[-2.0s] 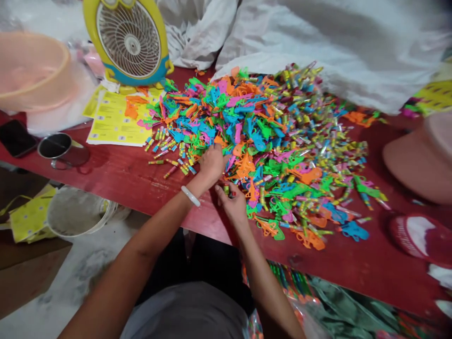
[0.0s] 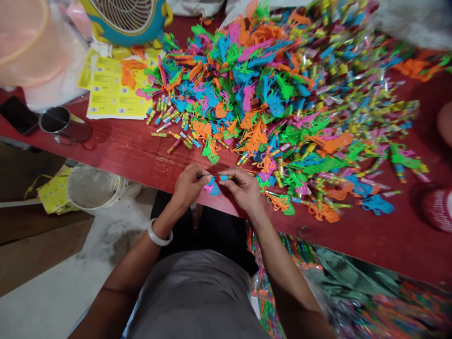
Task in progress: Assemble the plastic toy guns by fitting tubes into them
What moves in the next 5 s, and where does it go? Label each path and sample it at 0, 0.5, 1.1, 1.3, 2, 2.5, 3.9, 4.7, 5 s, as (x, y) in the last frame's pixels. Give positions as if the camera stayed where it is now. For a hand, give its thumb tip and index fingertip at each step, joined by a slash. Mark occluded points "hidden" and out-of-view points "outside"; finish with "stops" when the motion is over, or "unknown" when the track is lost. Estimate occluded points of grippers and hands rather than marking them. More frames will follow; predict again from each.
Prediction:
pink and blue toy guns: (211, 186) (268, 159) (262, 173) stops
green and orange toy guns: (210, 151) (213, 148) (205, 160) (204, 169) (205, 173) (202, 175) (296, 148) stops
orange toy guns: (201, 130) (201, 130) (201, 130) (201, 130) (201, 130) (201, 130) (208, 170) (211, 183) (204, 180)
blue-tipped tube: (224, 178) (300, 170) (217, 168) (218, 180) (219, 175) (216, 180) (197, 148) stops
yellow-tipped tube: hidden hidden hidden hidden hidden hidden (232, 173) (237, 167) (224, 182)
left hand: (210, 176)/(210, 180) (218, 158)/(213, 151) (212, 159)/(205, 157) (212, 164)/(206, 166) (215, 168)/(209, 169) (214, 171)/(204, 172) (201, 178)/(194, 164) (221, 188)/(217, 185) (217, 179)/(211, 177)
right hand: (219, 179)/(218, 177) (287, 167)/(289, 163) (217, 169)/(211, 165) (215, 181)/(210, 172) (216, 177)/(210, 174) (210, 184)/(207, 184) (223, 168)/(225, 171) (228, 167)/(225, 160) (219, 185)/(215, 179)

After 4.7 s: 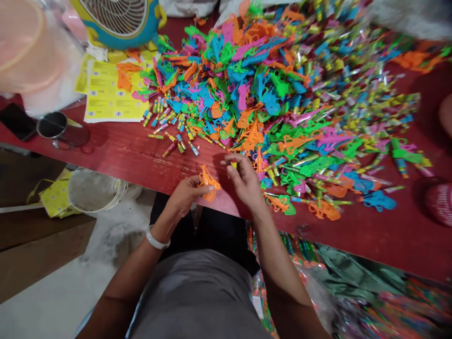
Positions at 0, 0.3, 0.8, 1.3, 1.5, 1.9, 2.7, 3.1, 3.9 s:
orange toy guns: (209, 184) (202, 181) (203, 180) (289, 131) (328, 109) stops
green and orange toy guns: hidden hidden hidden hidden hidden (184, 144) (142, 158) (131, 161) (120, 173)
yellow-tipped tube: (234, 167) (222, 182) (214, 187) hidden hidden hidden hidden hidden hidden
blue-tipped tube: hidden hidden hidden hidden hidden hidden hidden (174, 149) (161, 158)
left hand: (218, 188)/(214, 186) (214, 180)/(208, 177) (214, 180)/(208, 179) (223, 134)/(217, 131) (224, 136)/(220, 136) (190, 153)/(185, 161) (149, 164)/(146, 162) (133, 166)/(135, 167) (120, 177)/(124, 174)
right hand: (224, 168)/(222, 160) (217, 185)/(212, 179) (211, 189)/(205, 183) (242, 150)/(237, 134) (230, 156)/(226, 142) (213, 151)/(212, 139) (183, 150)/(181, 149) (171, 151)/(169, 149) (160, 153)/(160, 153)

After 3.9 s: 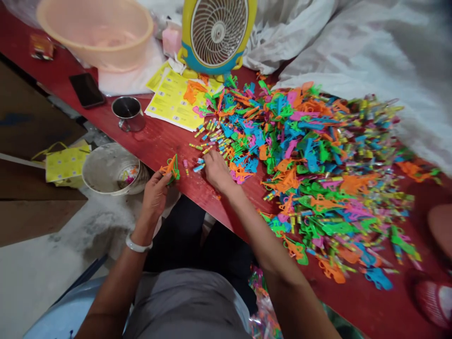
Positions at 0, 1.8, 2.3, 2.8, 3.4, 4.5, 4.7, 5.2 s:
green and orange toy guns: (171, 169) hidden (214, 196) (258, 202) (264, 213) (246, 212) (229, 205) (208, 205)
pink-tipped tube: (186, 167) hidden hidden (314, 244) (315, 238) (259, 226) (251, 224) (227, 229)
blue-tipped tube: (200, 167) hidden hidden hidden hidden hidden (245, 227) (227, 198)

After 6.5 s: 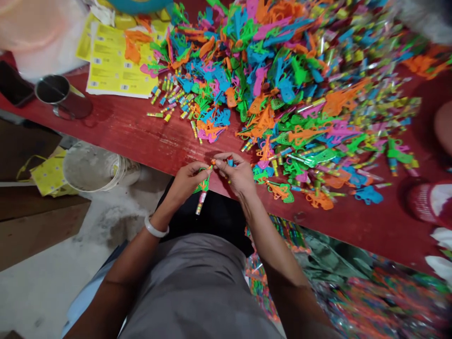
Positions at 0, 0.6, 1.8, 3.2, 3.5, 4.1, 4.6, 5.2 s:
green and orange toy guns: (204, 181) (204, 183) (209, 173) (382, 128) (389, 137) stops
blue toy guns: hidden hidden hidden hidden hidden hidden (219, 113) (216, 144)
blue-tipped tube: (230, 163) (229, 169) (223, 187) (398, 163) (373, 161) (332, 158) (304, 156) (264, 157)
left hand: (212, 171)/(212, 172) (214, 174)/(211, 175) (215, 157)/(214, 158) (254, 174)/(247, 142) (262, 178)/(266, 148) (275, 181)/(281, 152) (234, 144)/(240, 133) (206, 151)/(211, 150)
right hand: (214, 161)/(215, 159) (214, 166)/(214, 164) (211, 183)/(209, 182) (381, 147)/(384, 141) (322, 149)/(331, 133) (296, 151)/(312, 134) (291, 146)/(293, 132) (225, 152)/(223, 143)

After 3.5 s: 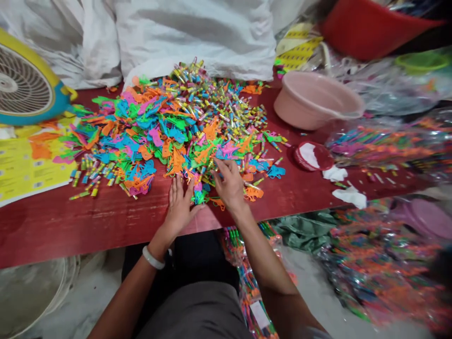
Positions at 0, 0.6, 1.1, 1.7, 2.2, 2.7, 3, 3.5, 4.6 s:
blue toy guns: hidden hidden (142, 171) (148, 197) (139, 211) (141, 210) (133, 217) (139, 221) (181, 164)
blue-tipped tube: (244, 165) (226, 172) (213, 177) (187, 191) (163, 203) (167, 209) (166, 211) (166, 211) (162, 199)
left hand: (202, 203)/(192, 179) (214, 200)/(204, 176) (166, 188)/(167, 177) (144, 206)/(147, 204) (148, 209)/(149, 206) (149, 211)/(147, 205) (141, 212)/(143, 210) (147, 213)/(147, 213) (129, 186)/(122, 186)
right hand: (217, 169)/(215, 157) (212, 172)/(213, 157) (201, 174)/(198, 163) (163, 198)/(158, 191) (152, 214)/(156, 208) (157, 211)/(156, 212) (157, 216)/(152, 207) (156, 216)/(158, 212) (151, 202)/(152, 195)

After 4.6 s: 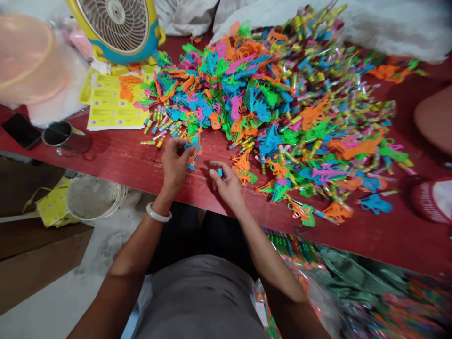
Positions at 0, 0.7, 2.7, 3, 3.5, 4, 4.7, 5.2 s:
blue and orange toy guns: (192, 153) (201, 175) (189, 162) (189, 162) (189, 162) (189, 162) (193, 165) (181, 168)
pink and orange toy guns: (180, 156) (180, 156) (198, 182) (201, 186) (200, 187) (234, 169) hidden hidden
blue-tipped tube: (220, 172) (217, 179) hidden (217, 182) (214, 184) hidden hidden hidden
left hand: (195, 147)/(189, 145) (209, 173)/(204, 173) (207, 177)/(204, 177) (213, 183)/(210, 181) (211, 182)/(209, 182) (216, 176)/(210, 170) (197, 171)/(191, 160) (210, 187)/(208, 172)
right hand: (209, 170)/(209, 164) (213, 180)/(208, 174) (215, 182)/(209, 179) (213, 183)/(207, 176) (211, 185)/(205, 179) (247, 180)/(242, 168) (218, 192)/(213, 180) (228, 169)/(227, 155)

